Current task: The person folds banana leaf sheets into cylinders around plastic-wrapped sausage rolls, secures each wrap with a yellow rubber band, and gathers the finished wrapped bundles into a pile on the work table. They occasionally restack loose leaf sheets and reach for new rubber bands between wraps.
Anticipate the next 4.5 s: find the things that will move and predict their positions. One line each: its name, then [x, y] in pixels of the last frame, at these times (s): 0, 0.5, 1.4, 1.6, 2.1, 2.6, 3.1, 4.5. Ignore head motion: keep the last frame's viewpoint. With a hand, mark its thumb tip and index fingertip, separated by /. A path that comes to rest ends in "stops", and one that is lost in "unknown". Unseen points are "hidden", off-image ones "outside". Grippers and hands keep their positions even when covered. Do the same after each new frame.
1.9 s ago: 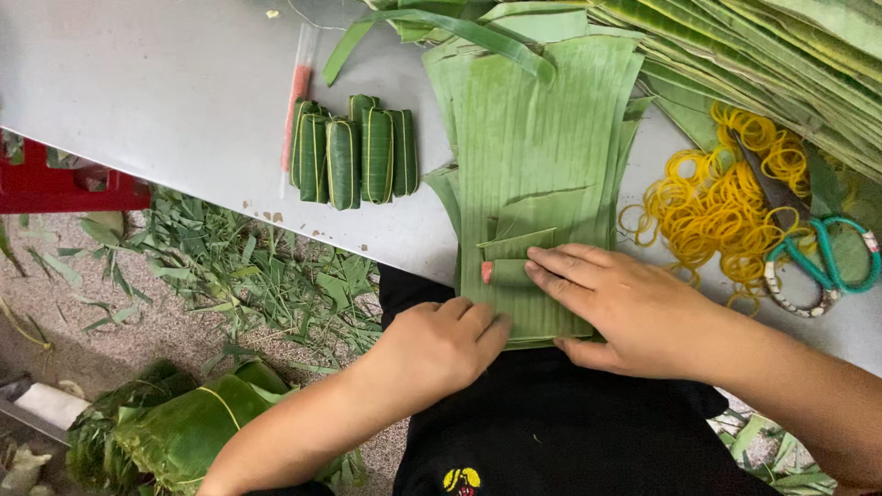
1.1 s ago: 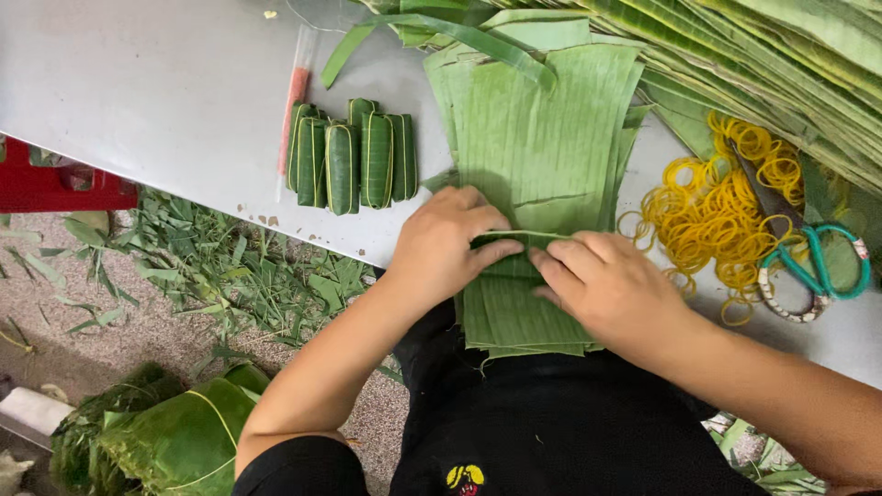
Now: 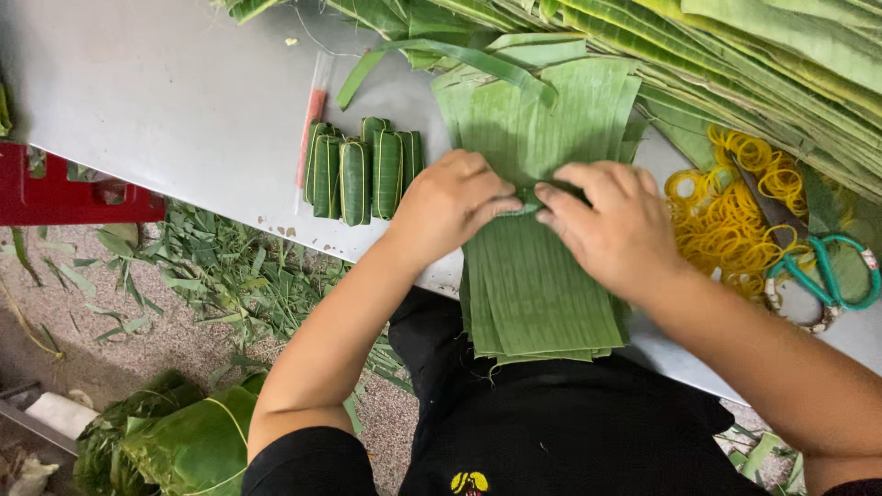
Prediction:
banana leaf wrap (first bundle): [537, 172] [532, 177] [510, 189] [520, 234] [522, 296] [506, 277] [524, 287] hidden
left hand: [518, 210]/[509, 188] [510, 218]/[511, 184] [505, 208]/[481, 165] [530, 285]/[531, 237] [526, 346]/[526, 258] [512, 295]/[495, 210] [525, 299]/[515, 215] [518, 313]/[583, 330]
right hand: [542, 221]/[541, 192] [568, 227]/[541, 195] [534, 208]/[530, 158] [556, 249]/[553, 172] [571, 287]/[582, 274] [703, 233]/[809, 152] [546, 357]/[537, 269] [540, 333]/[530, 305]

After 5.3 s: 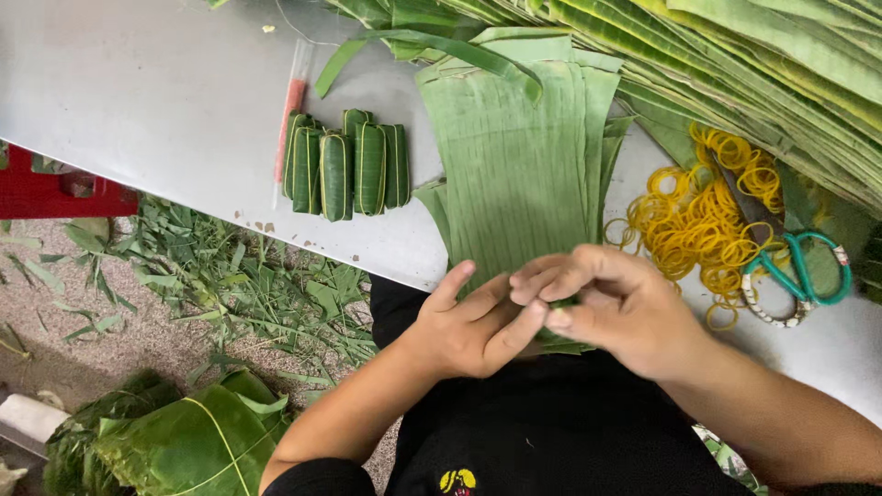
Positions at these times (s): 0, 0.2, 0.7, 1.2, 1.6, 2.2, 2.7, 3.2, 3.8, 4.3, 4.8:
banana leaf wrap (first bundle): [554, 314] [573, 327] [531, 297] [546, 302] [549, 301] [535, 335] [499, 256] [502, 296] [548, 298] [370, 196] [343, 178]
yellow rubber band: hidden hidden hidden hidden hidden [576, 246] [494, 247] [553, 240] [581, 309] [466, 243] [345, 174]
left hand: [543, 328]/[550, 295] [571, 359]/[540, 269] [544, 358]/[505, 233] [547, 369]/[522, 236] [552, 370]/[529, 233] [537, 397]/[530, 253] [513, 326]/[509, 197] [548, 307]/[469, 275] [556, 366]/[552, 228] [394, 246]/[362, 157] [429, 220]/[436, 163]
right hand: [561, 313]/[560, 299] [561, 294]/[548, 285] [673, 199]/[684, 198] [667, 198]/[677, 201] [663, 207]/[673, 205] [572, 269]/[560, 274] [528, 323]/[544, 315] [576, 271]/[537, 217] [589, 292]/[551, 258] outside unknown

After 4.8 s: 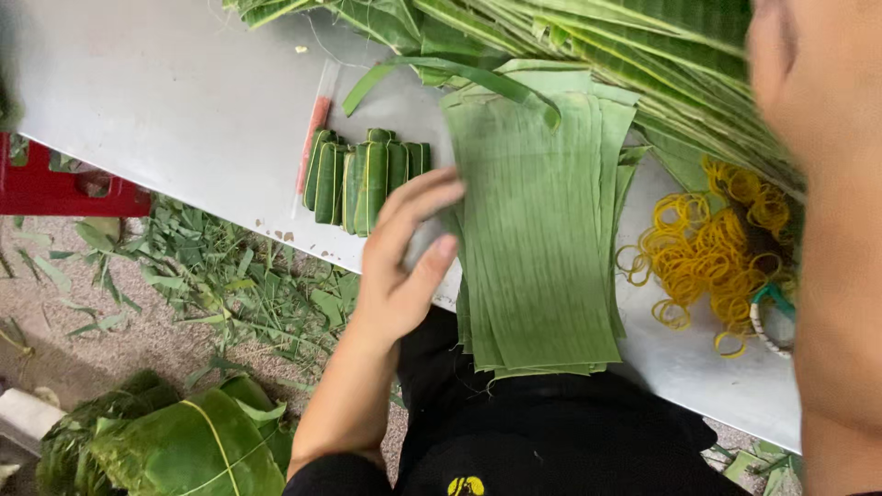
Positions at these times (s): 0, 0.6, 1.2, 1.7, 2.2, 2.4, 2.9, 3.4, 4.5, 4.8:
banana leaf wrap (second bundle): hidden [573, 140] [381, 102] [220, 134] [353, 176] [407, 193] [543, 236] stops
small inner banana leaf pieces: hidden hidden [534, 154] [500, 116] [464, 77] [450, 161] [349, 139] [360, 157] [567, 285] [563, 216]
torn banana leaf piece: hidden [826, 108] [806, 122] [790, 187] [763, 144] [683, 141] [546, 136] [865, 21] [851, 10] [851, 10]
left hand: [443, 237]/[453, 183] [498, 141]/[519, 123] [413, 151]/[456, 136] [235, 155]/[253, 130] [444, 239]/[420, 180] [476, 268]/[485, 226] [410, 212]/[431, 200] [421, 234]/[423, 199] [529, 313]/[527, 236] [272, 151]/[253, 128]

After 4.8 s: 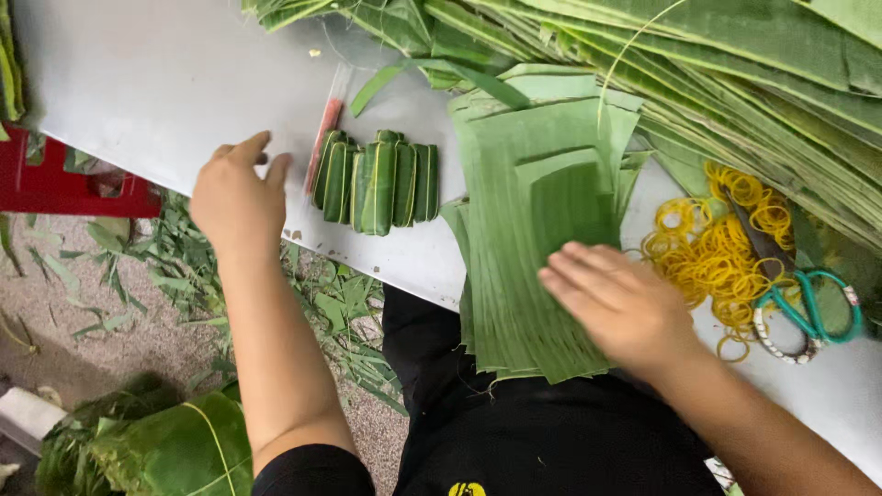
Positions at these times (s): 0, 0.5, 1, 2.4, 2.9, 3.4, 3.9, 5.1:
plastic-wrapped pink sausage: [324, 141] [328, 130] [270, 121] [550, 264] [529, 263] [511, 263] hidden hidden
banana leaf wrap (second bundle): [549, 234] [549, 234] [549, 234] [549, 234] [549, 234] [548, 233] [549, 224] [550, 197]
small inner banana leaf pieces: [568, 220] [546, 224] [546, 226] [546, 221] [539, 229] [542, 245] [539, 258] hidden
left hand: [283, 153]/[266, 130] [328, 125]/[319, 122] [257, 101]/[236, 78] [528, 301]/[535, 270] [524, 277]/[521, 251] [522, 385]/[544, 358] [533, 308]/[535, 282] [526, 246]/[522, 223]
right hand: [579, 293]/[551, 268] [537, 297]/[513, 269] [525, 309]/[523, 266] [566, 309]/[560, 273] [562, 276]/[556, 247] [568, 290]/[553, 265] [575, 316]/[566, 284] [557, 252]/[557, 226]

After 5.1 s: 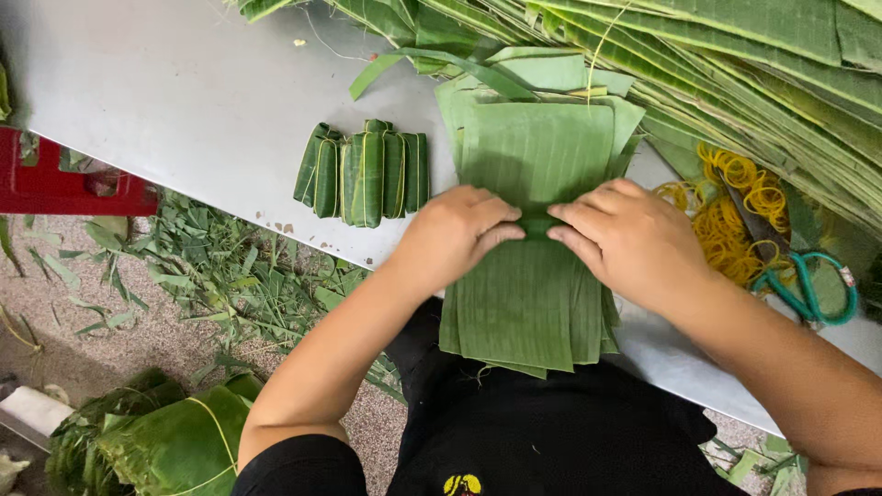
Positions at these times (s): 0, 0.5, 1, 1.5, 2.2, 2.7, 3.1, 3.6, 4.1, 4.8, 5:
banana leaf wrap (second bundle): [535, 186] [530, 171] [520, 203] [504, 236] [527, 278] [543, 317] [542, 304] [540, 288] [541, 294] [553, 312] [565, 334]
left hand: [519, 236]/[515, 212] [516, 204]/[515, 166] [533, 223]/[507, 165] [522, 269]/[498, 204] [530, 339]/[526, 232] [510, 327]/[564, 258] [523, 301]/[536, 256] [534, 331]/[542, 258] [533, 322]/[539, 267] [521, 337]/[564, 285] [557, 380]/[559, 262]
right hand: [551, 241]/[550, 215] [561, 208]/[545, 175] [558, 216]/[551, 169] [541, 286]/[543, 235] [544, 322]/[524, 257] [537, 330]/[530, 311] [531, 322]/[532, 289] [533, 341]/[540, 312] [522, 342]/[542, 284] [577, 295]/[562, 275] [576, 284]/[565, 274]

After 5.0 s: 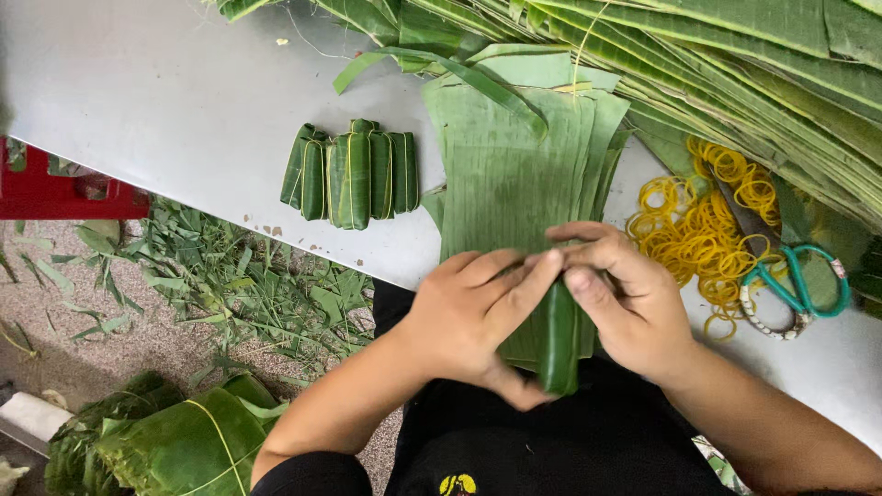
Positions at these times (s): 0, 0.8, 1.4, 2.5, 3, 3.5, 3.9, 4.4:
banana leaf wrap (second bundle): [558, 331] [544, 299] [505, 251] [543, 264] [521, 345] [306, 164] [296, 157] [296, 157]
yellow rubber band: hidden [604, 224] [502, 255] [572, 284] [538, 347] hidden hidden hidden
torn banana leaf piece: hidden hidden hidden outside outside outside [555, 78] [345, 169]
left hand: [552, 376]/[551, 258] [527, 374]/[534, 231] [524, 315]/[472, 185] [564, 322]/[515, 211] [491, 405]/[530, 277] [327, 227]/[306, 154] [331, 207]/[310, 161] [331, 173]/[343, 148]
right hand: [569, 280]/[558, 269] [628, 232]/[628, 227] [549, 336]/[561, 339] [566, 329]/[541, 276] [568, 294]/[555, 306] [711, 68]/[717, 65] outside [822, 156]/[801, 144]

